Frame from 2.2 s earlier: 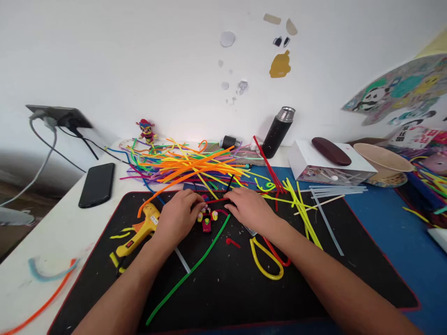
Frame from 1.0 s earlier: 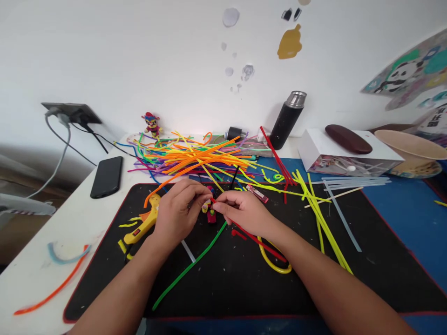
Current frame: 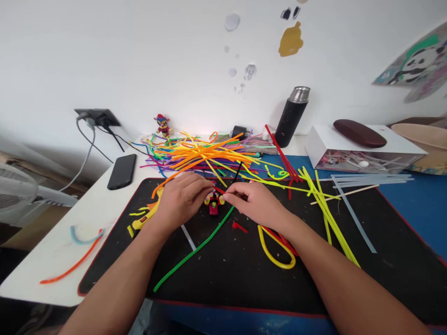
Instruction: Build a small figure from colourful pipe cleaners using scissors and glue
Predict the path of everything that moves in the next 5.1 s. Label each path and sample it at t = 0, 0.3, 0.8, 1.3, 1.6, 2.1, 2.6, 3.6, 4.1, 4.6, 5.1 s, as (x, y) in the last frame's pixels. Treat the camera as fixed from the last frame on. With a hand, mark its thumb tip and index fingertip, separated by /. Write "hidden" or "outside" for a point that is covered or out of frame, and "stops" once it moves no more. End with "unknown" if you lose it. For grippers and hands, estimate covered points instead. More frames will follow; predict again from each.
long red pipe cleaner: (269, 233) (281, 239) (251, 239) (267, 236) (241, 229) (242, 230) (242, 229) (245, 236) (271, 235) (271, 235) (244, 230)
left hand: (213, 189)/(214, 189) (214, 191)/(216, 191) (212, 187)/(212, 192) (209, 180)/(206, 188) (214, 190)/(208, 202) (217, 202)/(213, 206) (218, 191)/(213, 197) (220, 184)/(214, 192) (217, 186)/(214, 193) (218, 197)/(214, 200) (220, 200)/(214, 202)
right hand: (223, 196)/(225, 204) (222, 195)/(223, 201) (217, 195)/(221, 207) (221, 195)/(225, 206) (218, 201)/(221, 212) (219, 200)/(221, 210) (218, 201)/(220, 213) (213, 199)/(222, 214) (223, 189)/(223, 200) (220, 197)/(222, 209) (220, 199)/(222, 210)

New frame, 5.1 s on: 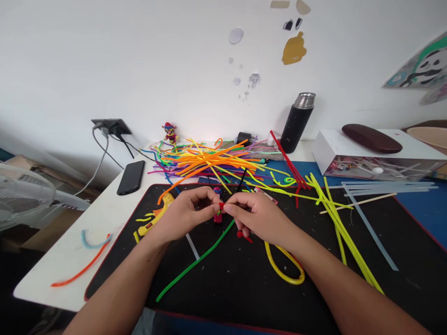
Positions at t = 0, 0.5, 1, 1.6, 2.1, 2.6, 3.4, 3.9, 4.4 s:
long red pipe cleaner: (249, 239) (250, 239) (274, 250) (249, 238) (258, 246) (280, 249) (246, 239) (248, 239) (258, 248)
left hand: (224, 208)/(218, 209) (227, 199)/(218, 204) (223, 195)/(216, 200) (225, 195)/(218, 202) (226, 195)/(220, 201) (224, 200)/(220, 207) (220, 218)/(217, 223) (225, 202)/(217, 206) (221, 194)/(215, 200)
right hand: (224, 206)/(226, 217) (224, 205)/(225, 219) (222, 205)/(226, 218) (224, 198)/(224, 210) (224, 198)/(226, 212) (228, 208)/(227, 218) (223, 215)/(227, 228) (223, 206)/(226, 219) (220, 207)/(225, 220)

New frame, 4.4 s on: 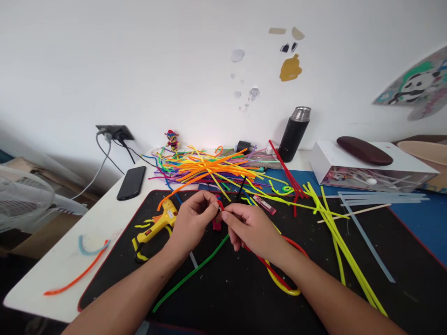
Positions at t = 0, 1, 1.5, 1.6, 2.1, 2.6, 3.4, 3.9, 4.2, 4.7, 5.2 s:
long red pipe cleaner: (257, 257) (274, 256) (244, 246) (245, 246) (245, 247) (246, 247) (245, 218) (279, 277) (274, 270) (267, 265) (268, 263)
left hand: (222, 202)/(216, 207) (222, 203)/(218, 209) (222, 213)/(219, 219) (221, 212)/(218, 219) (219, 206)/(215, 214) (217, 202)/(211, 210) (194, 185)/(192, 195) (232, 229)/(224, 234) (243, 236)/(233, 242) (239, 237)/(237, 238) (233, 234)/(238, 238)
right hand: (220, 214)/(225, 228) (228, 206)/(227, 217) (225, 214)/(225, 227) (224, 216)/(224, 228) (225, 214)/(223, 224) (223, 215)/(223, 227) (247, 213)/(256, 230) (281, 236)/(275, 241) (285, 255)/(279, 255) (285, 279)/(286, 286) (285, 277)/(288, 284)

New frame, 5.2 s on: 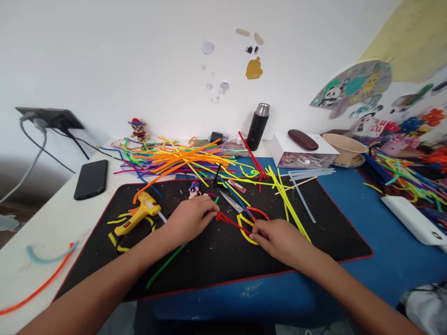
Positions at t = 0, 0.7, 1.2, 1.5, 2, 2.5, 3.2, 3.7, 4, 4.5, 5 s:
long red pipe cleaner: (242, 228) (243, 231) (246, 228) (247, 230) (252, 236) (251, 215) (253, 230) (250, 226) (252, 227) (253, 227) (251, 206)
scissors with yellow and red handles: (242, 212) (242, 212) (242, 212) (243, 213) (253, 217) (262, 208) (308, 191) (261, 248) (255, 275) (256, 273) (255, 270)
left hand: (213, 212)/(217, 214) (217, 215)/(218, 217) (217, 215)/(217, 219) (216, 215)/(216, 219) (215, 214)/(215, 219) (216, 214)/(215, 220) (215, 214)/(215, 220) (215, 210)/(218, 212) (219, 216)/(220, 217) stops
right hand: (254, 235)/(256, 239) (254, 236)/(256, 240) (256, 223)/(257, 224) (255, 226)/(256, 224) (271, 235)/(268, 234) (272, 216)/(281, 223) (303, 208)/(302, 204) (272, 286)/(269, 270) (262, 295)/(261, 278) (259, 286)/(261, 276) (259, 279)/(262, 272)

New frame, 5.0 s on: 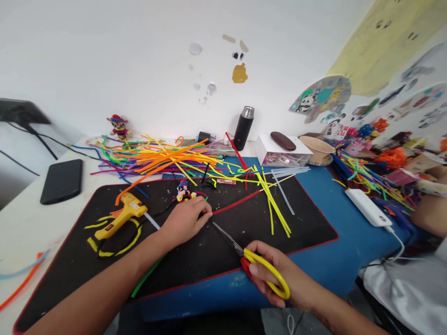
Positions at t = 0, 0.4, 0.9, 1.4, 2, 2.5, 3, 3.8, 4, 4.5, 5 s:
long red pipe cleaner: (238, 202) (230, 188) (214, 164) (214, 158) (222, 175) (225, 181) (227, 188) (214, 210) stops
scissors with yellow and red handles: (243, 253) (239, 241) (226, 220) (214, 216) (214, 217) (216, 216) (218, 219) (225, 211) (230, 205) (228, 206) (227, 213)
left hand: (208, 213)/(208, 217) (205, 204)/(203, 209) (191, 191)/(189, 195) (188, 190)/(186, 196) (194, 199)/(194, 204) (195, 203)/(196, 207) (200, 204)/(201, 209) (193, 199)/(194, 204) (194, 201)/(195, 205) (197, 202)/(197, 208) (199, 203)/(200, 206)
right hand: (246, 265)/(248, 261) (249, 244)/(244, 250) (247, 228)/(231, 227) (218, 230)/(223, 220) (215, 226)/(223, 220) (216, 226)/(223, 219) (218, 228)/(225, 226) (224, 221)/(231, 222) (233, 217)/(233, 213) (232, 211)/(230, 212) (201, 202)/(204, 208)

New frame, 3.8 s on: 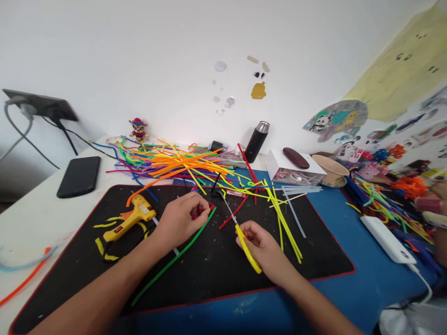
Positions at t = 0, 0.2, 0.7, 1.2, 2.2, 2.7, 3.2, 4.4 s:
small folded red pipe cleaner tip: (211, 207) (212, 209) (215, 213) (213, 214) (200, 192) (205, 198) (207, 199) (220, 200)
left hand: (204, 210)/(205, 215) (205, 211)/(206, 216) (208, 213)/(208, 219) (209, 214)/(210, 217) (199, 187)/(195, 204) (203, 196)/(200, 207) (211, 206)/(208, 208) (208, 201)/(203, 207)
right hand: (234, 237)/(240, 238) (242, 232)/(242, 229) (242, 226)/(240, 227) (212, 213)/(214, 220) (207, 191)/(205, 197) (208, 201)/(205, 203) (210, 198)/(209, 205) (225, 197)/(223, 202)

